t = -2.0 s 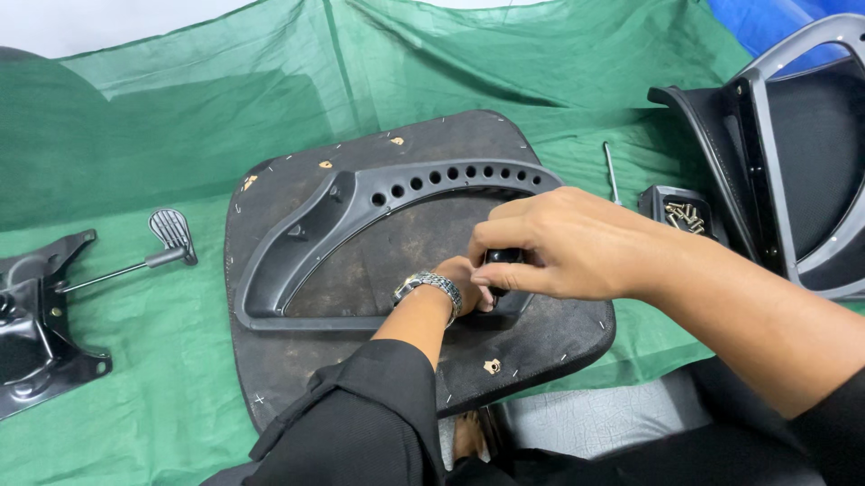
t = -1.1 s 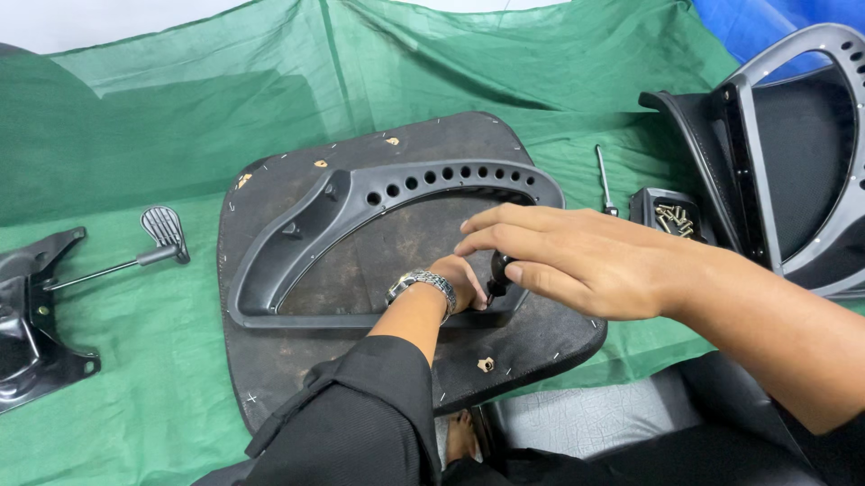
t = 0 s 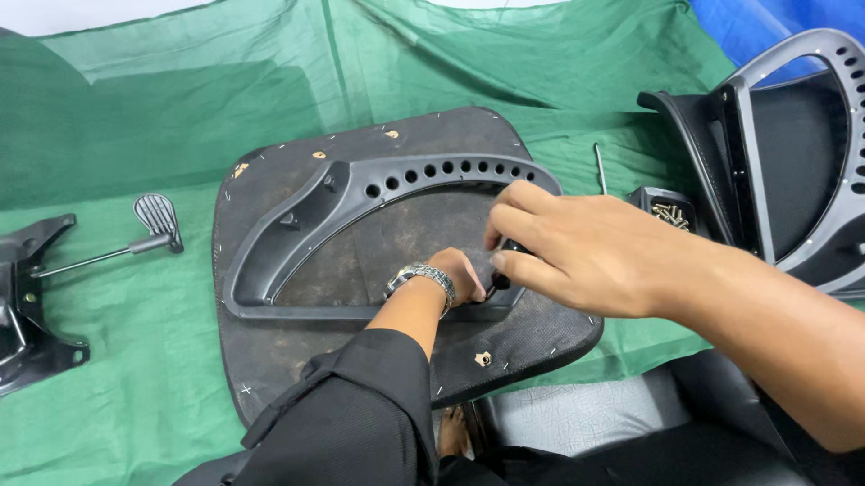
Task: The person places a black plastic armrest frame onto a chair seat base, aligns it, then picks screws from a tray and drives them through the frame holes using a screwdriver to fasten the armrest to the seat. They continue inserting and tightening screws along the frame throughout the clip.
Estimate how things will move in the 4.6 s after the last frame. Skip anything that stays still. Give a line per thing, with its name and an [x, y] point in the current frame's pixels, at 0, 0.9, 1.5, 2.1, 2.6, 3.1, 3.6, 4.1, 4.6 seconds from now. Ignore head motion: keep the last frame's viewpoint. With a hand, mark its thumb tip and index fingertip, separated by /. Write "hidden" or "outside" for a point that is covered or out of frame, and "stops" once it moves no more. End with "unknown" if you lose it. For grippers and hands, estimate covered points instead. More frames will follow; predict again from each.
left hand: [481, 297]/[473, 291] [473, 293]/[485, 296] [482, 287]/[476, 297] [465, 290]/[480, 301] [464, 287]/[483, 300] [472, 285]/[483, 301] stops
right hand: [496, 261]/[497, 241] [519, 278]/[535, 245] [497, 281]/[508, 258] [509, 289]/[493, 259] [507, 293]/[490, 268] [533, 285]/[502, 261] [512, 284]/[488, 258] [531, 278]/[495, 239] [514, 285]/[482, 249]

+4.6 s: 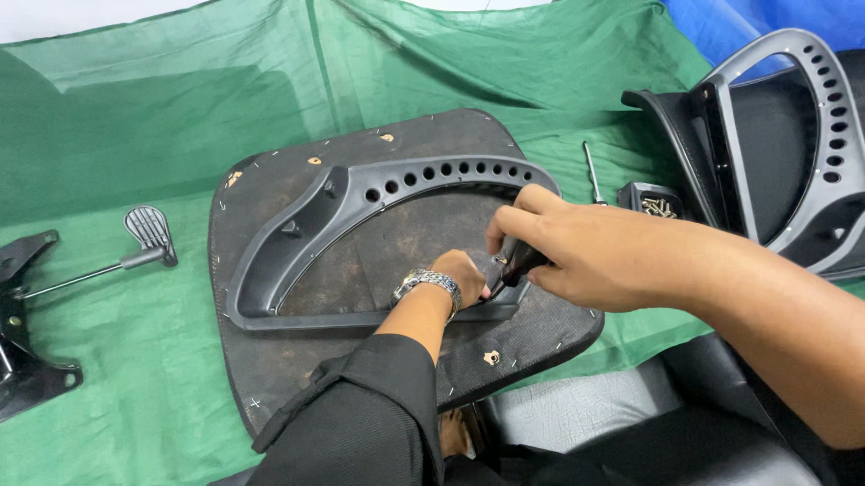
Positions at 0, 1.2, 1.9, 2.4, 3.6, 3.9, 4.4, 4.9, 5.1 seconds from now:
black-handled screwdriver: [511, 275] [513, 275] [508, 280] [511, 276] [443, 252] stops
left hand: [480, 285]/[483, 298] [490, 293]/[479, 294] [475, 297]/[490, 305] [479, 292]/[492, 301] [499, 306]/[477, 285] [498, 303]/[478, 293] [494, 291]/[478, 302] [489, 278]/[477, 292] [491, 278]/[479, 291]
right hand: [531, 282]/[496, 249] [506, 269]/[503, 231] [498, 259]/[506, 236] [510, 256]/[523, 227] [492, 259]/[474, 238] [557, 231]/[545, 216] [666, 234]/[660, 236] [646, 229]/[650, 227] [638, 233]/[642, 236]

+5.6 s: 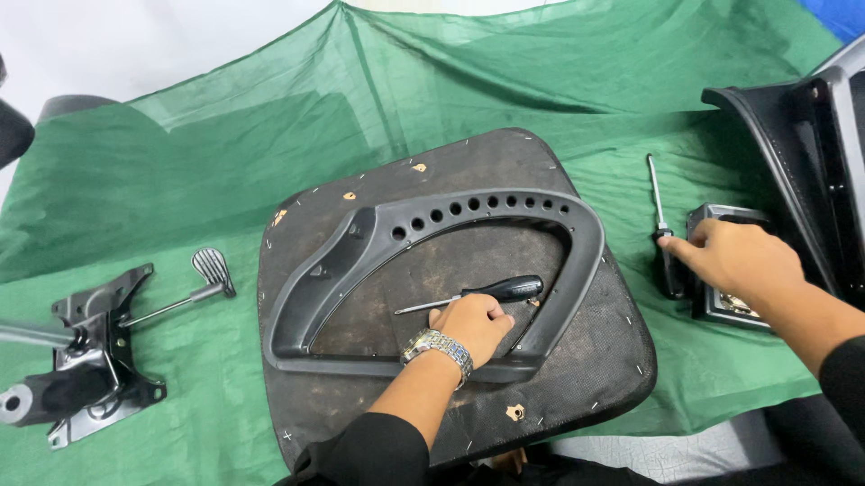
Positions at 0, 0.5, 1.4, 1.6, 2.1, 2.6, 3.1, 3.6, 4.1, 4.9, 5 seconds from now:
black-handled screwdriver: [662, 232] [625, 273] [625, 288] stops
black tray of screws: [733, 265] [733, 265] [674, 254] stops
brass-coloured screw: hidden hidden hidden hidden hidden hidden [655, 227] [486, 267] [349, 346] hidden hidden
left hand: [511, 321]/[501, 334] [510, 321]/[498, 334] [511, 324]/[501, 334] [512, 323]/[502, 335] [508, 317]/[500, 330] [506, 317]/[503, 330] [507, 307]/[502, 314] [292, 318]/[268, 320] [272, 305]/[284, 319] [253, 304]/[290, 324] [254, 303]/[290, 321]
right hand: [664, 251]/[699, 262] [629, 290]/[650, 290] [671, 246]/[676, 245] [667, 248]/[660, 239] [662, 251]/[658, 238] [658, 252]/[652, 235] [656, 230]/[663, 225] [487, 267]/[489, 266] [353, 348]/[358, 347] [302, 343]/[307, 343] [304, 340]/[309, 340]

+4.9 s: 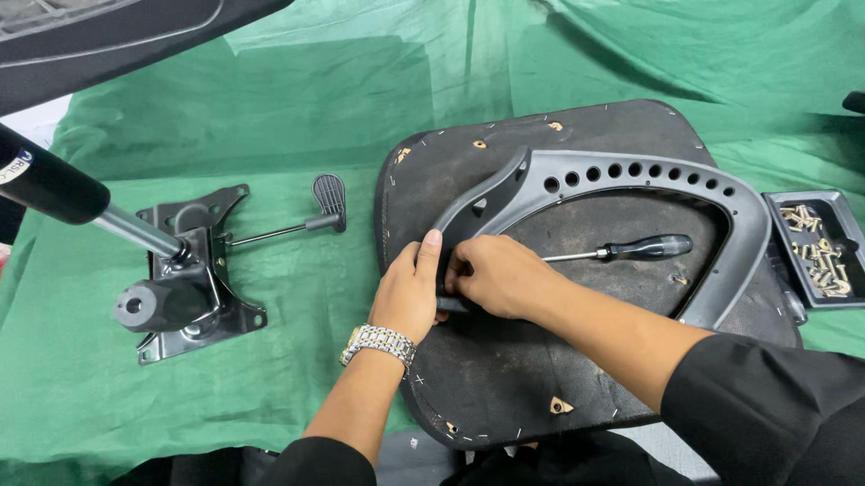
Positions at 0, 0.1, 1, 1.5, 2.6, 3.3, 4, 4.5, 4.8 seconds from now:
grey-black plastic armrest frame: [573, 186] [574, 185] [573, 189] [572, 193] [570, 191] [571, 190] [595, 183] stops
black-handled screwdriver: [608, 252] [608, 252] [614, 255] [612, 264] [477, 208] [474, 223] [481, 256] [468, 261] [462, 262]
left hand: [432, 229]/[439, 261] [432, 229]/[439, 259] [443, 286]/[437, 255] [444, 289]/[440, 264] [440, 284]/[435, 264] [443, 286]/[439, 265] [443, 269]/[442, 267] stops
right hand: [461, 280]/[459, 283] [463, 277]/[461, 280] [626, 229]/[630, 208] [657, 285]/[658, 254] [454, 214]/[467, 188] [457, 223]/[470, 205] [479, 241]/[488, 224] [455, 242]/[465, 223] [449, 249]/[461, 228]

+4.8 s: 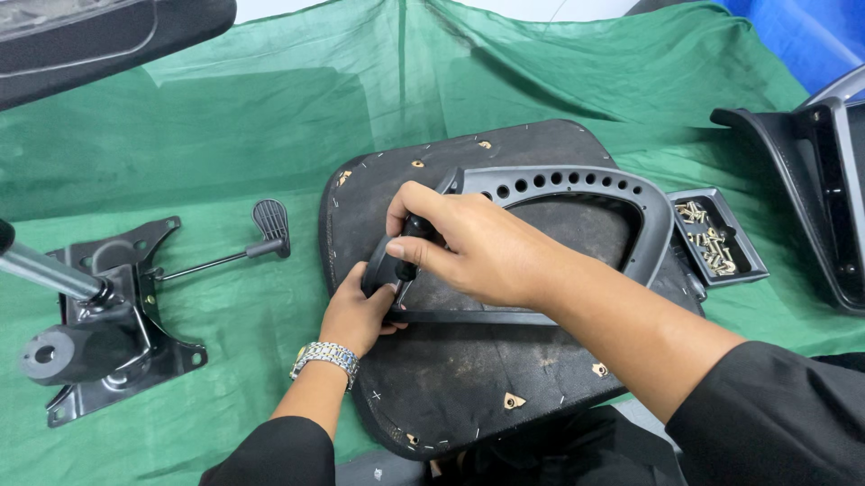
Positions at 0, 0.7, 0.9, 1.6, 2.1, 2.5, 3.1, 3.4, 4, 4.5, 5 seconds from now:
grey-black plastic armrest frame: [522, 193] [522, 194] [522, 195] [501, 313] [514, 196] [513, 172] [500, 311] stops
black-handled screwdriver: [407, 266] [400, 261] [397, 259] [365, 277] [374, 275] [372, 276] [370, 278] [365, 283] [363, 284] [345, 274] [352, 273]
left hand: [392, 286]/[390, 277] [392, 286]/[390, 279] [380, 262]/[388, 278] [382, 265]/[388, 273] [381, 280]/[386, 282] [380, 281]/[394, 279] [376, 278]/[380, 281] [368, 268]/[380, 283] [368, 273]/[384, 286] [370, 284]/[387, 292] [376, 289]/[394, 299]
right hand: [394, 251]/[404, 232] [385, 277]/[393, 249] [379, 275]/[394, 247] [324, 282]/[323, 264] [331, 274]/[350, 244] [341, 293]/[333, 273] [335, 276]/[353, 251] [319, 289]/[281, 273] [312, 287]/[320, 275] [337, 288]/[335, 267] [351, 280]/[343, 257]

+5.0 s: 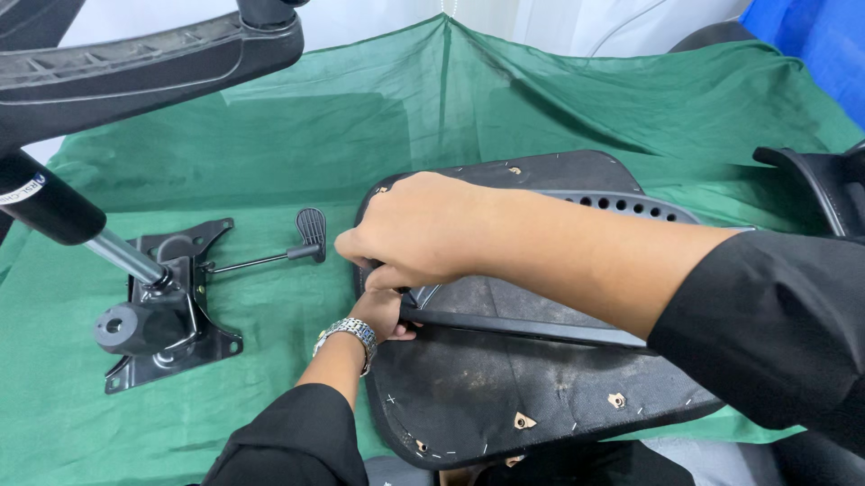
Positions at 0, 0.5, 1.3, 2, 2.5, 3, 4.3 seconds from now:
left hand: [406, 297]/[422, 308] [416, 300]/[423, 312] [409, 290]/[414, 294] [418, 319]/[413, 310] [413, 312]/[416, 305] [409, 322]/[408, 316] [404, 287]/[415, 298]
right hand: [386, 281]/[380, 260] [376, 272]/[388, 252] [396, 276]/[370, 265] [365, 282]/[369, 265] [370, 277]/[380, 256] [373, 283]/[374, 255] [386, 288]/[404, 252]

